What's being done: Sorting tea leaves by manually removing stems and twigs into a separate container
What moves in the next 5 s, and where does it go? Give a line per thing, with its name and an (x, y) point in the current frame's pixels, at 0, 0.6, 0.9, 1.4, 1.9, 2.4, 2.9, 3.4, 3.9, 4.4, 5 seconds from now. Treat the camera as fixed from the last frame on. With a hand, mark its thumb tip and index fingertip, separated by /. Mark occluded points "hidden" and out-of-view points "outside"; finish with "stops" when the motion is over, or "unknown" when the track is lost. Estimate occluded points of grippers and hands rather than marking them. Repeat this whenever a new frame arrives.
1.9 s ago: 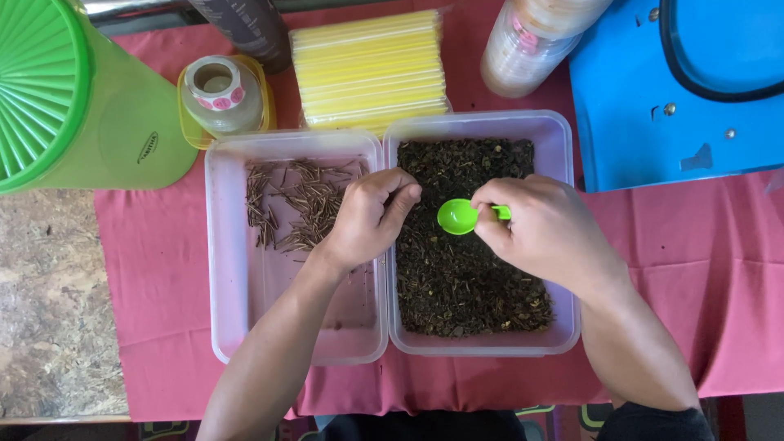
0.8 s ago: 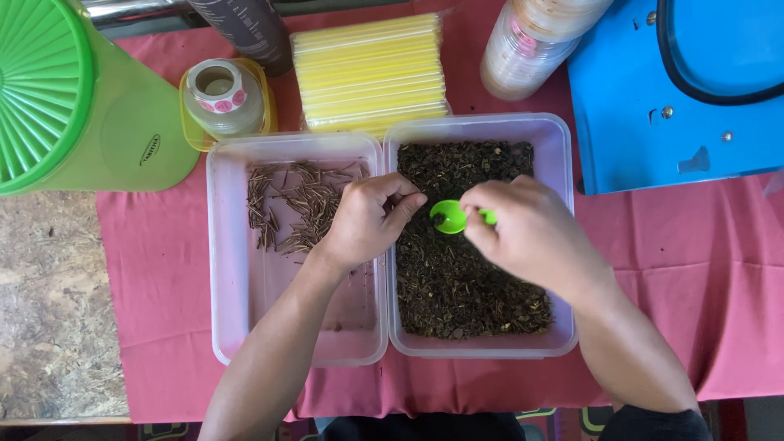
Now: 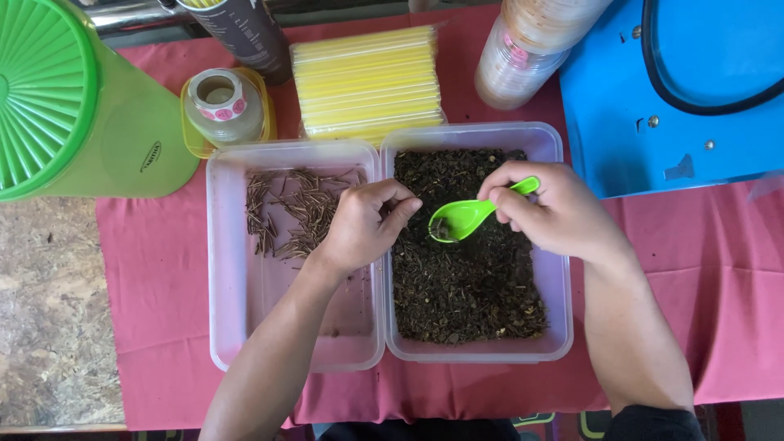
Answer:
green plastic spoon: (472, 214) (496, 203) (494, 207) (467, 208) (441, 213) (458, 210) (475, 191) (467, 201) (463, 204) (461, 206) (478, 191)
left hand: (418, 196)/(414, 207) (420, 196)/(416, 207) (418, 200)/(414, 205) (418, 201)/(415, 206) (418, 201)/(417, 208) (420, 198)/(420, 203) (423, 202)/(422, 211) (431, 211)/(419, 217) (432, 208)/(416, 221) (428, 214)/(418, 222) (415, 210)/(412, 212)
right hand: (496, 195)/(484, 207) (528, 180)/(511, 185) (515, 193)/(504, 196) (485, 219)/(487, 220) (452, 231)/(456, 231) (475, 199)/(470, 210) (504, 178)/(492, 179) (494, 188)/(476, 192) (487, 192)/(470, 194) (481, 195)/(467, 198) (503, 193)/(496, 189)

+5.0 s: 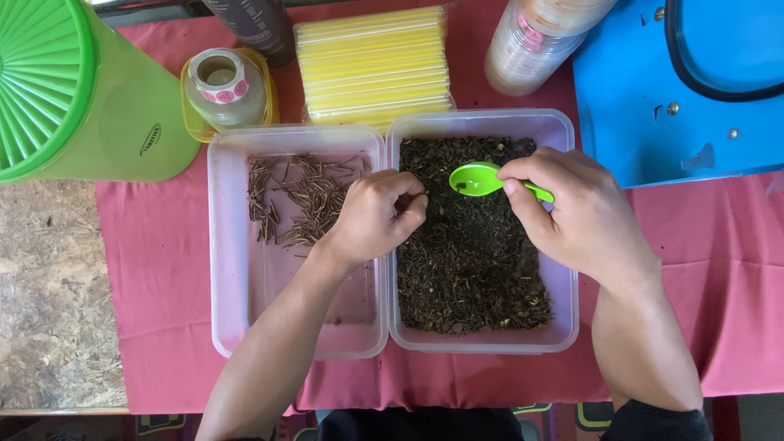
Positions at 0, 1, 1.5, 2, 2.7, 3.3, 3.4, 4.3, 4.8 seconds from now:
green plastic spoon: (488, 180) (490, 195) (488, 196) (497, 161) (488, 188) (465, 155) (460, 163) (493, 179) (465, 205)
left hand: (420, 199)/(418, 200) (391, 162)/(391, 184) (380, 154)/(389, 174) (393, 159)/(398, 181) (408, 170)/(415, 184) stops
right hand: (513, 182)/(506, 178) (508, 193)/(507, 193) (507, 192)/(505, 194) (514, 171)/(515, 170) (502, 187)/(501, 197) (477, 169)/(471, 166) (473, 173)/(467, 171) (514, 176)/(511, 178) (486, 199)/(484, 203)

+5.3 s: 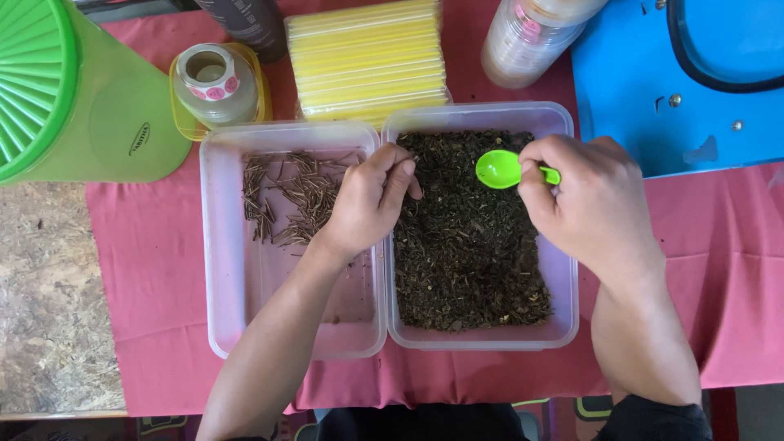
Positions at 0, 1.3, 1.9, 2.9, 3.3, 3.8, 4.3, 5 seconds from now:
green plastic spoon: (508, 170) (466, 208) (466, 205) (446, 206) (456, 209) (478, 179) (475, 176) (471, 182)
left hand: (410, 165)/(415, 173) (413, 163)/(420, 181) (416, 166)/(420, 182) (419, 175)/(416, 183) (418, 176)/(417, 184) (419, 176)/(418, 184) (424, 182)/(420, 192) (439, 193)/(419, 198)
right hand: (536, 162)/(530, 168) (476, 192)/(480, 204) (489, 185)/(476, 194) (462, 222)/(460, 222) (470, 205)/(466, 204) (505, 161)/(500, 163) (503, 158)/(494, 159) (498, 162)/(490, 164)

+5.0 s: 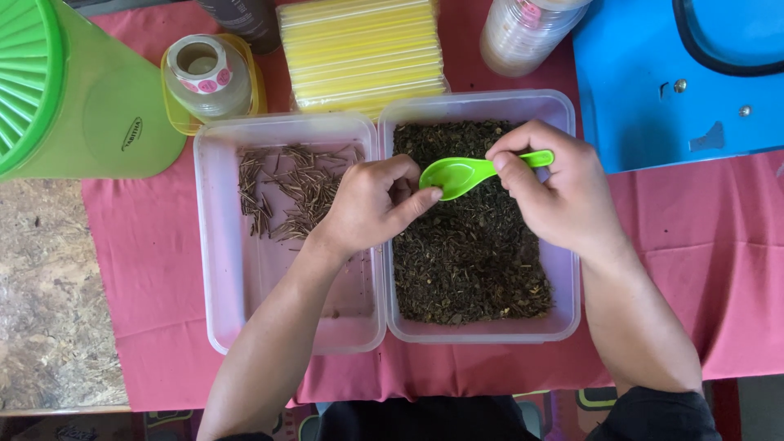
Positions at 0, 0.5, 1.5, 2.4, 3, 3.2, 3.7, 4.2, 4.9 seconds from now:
green plastic spoon: (470, 174) (468, 181) (476, 179) (484, 154) (451, 142) (451, 146) (460, 148) (470, 157) (479, 167)
left hand: (438, 185)/(418, 191) (427, 179)/(417, 191) (428, 179)/(417, 194) (401, 141)/(410, 163) (406, 147)/(410, 167) (405, 148)/(410, 168) (410, 152)/(410, 167) (415, 158)/(415, 175) (413, 160)/(411, 174)
right hand: (498, 153)/(489, 155) (489, 164)/(479, 172) (505, 160)/(492, 168) (510, 144)/(501, 148) (465, 159)/(455, 156) (467, 160)/(458, 161) (474, 145)/(470, 146) (497, 143)/(487, 145) (506, 145)/(495, 147)

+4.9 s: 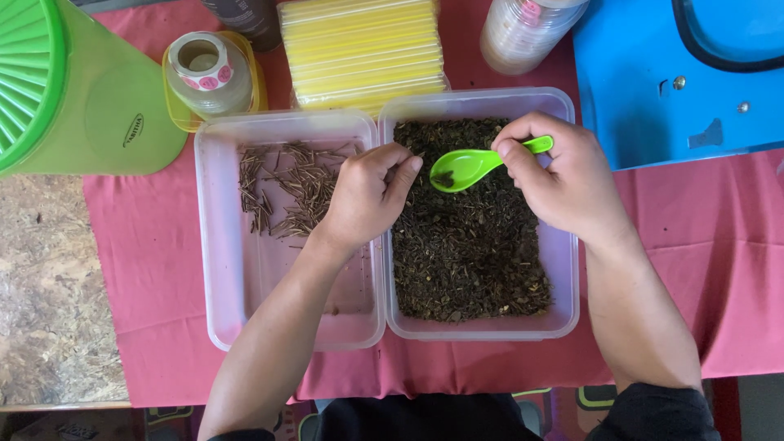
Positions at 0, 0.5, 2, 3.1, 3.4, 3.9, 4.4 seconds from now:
green plastic spoon: (478, 164) (483, 168) (461, 201) (471, 188) (454, 200) (457, 208) (483, 181)
left hand: (413, 158)/(411, 172) (417, 160)/(416, 176) (423, 169)/(414, 182) (421, 168)/(421, 179) (420, 170)/(421, 179) (421, 170)/(421, 181) (427, 173)/(412, 188)
right hand: (505, 142)/(494, 145) (510, 147)/(497, 151) (475, 189)/(484, 195) (485, 170)/(478, 183) (466, 194)/(471, 203) (467, 191)/(470, 206) (504, 158)/(500, 164)

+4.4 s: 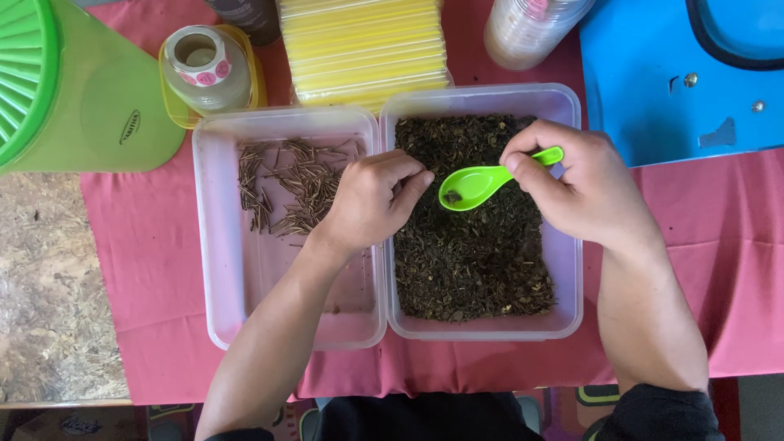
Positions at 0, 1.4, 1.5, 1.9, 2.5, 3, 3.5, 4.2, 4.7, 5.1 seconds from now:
green plastic spoon: (488, 181) (459, 202) (468, 196) (501, 175) (486, 180) (478, 187) (473, 191) (477, 184) (477, 180) (465, 188)
left hand: (430, 172)/(414, 188) (424, 173)/(422, 183) (424, 172)/(422, 183) (428, 172)/(413, 188) (438, 190)/(429, 194) (434, 196)/(419, 205) (439, 198)/(418, 204) (431, 191)/(417, 201) (410, 188)/(385, 206) (308, 197)/(289, 218)
right hand: (509, 158)/(505, 164) (480, 173)/(476, 191) (491, 168)/(483, 185) (533, 147)/(527, 156) (510, 157)/(510, 166) (499, 168)/(500, 172) (492, 176)/(491, 179) (502, 166)/(500, 172) (511, 156)/(505, 166) (483, 192)/(485, 189)

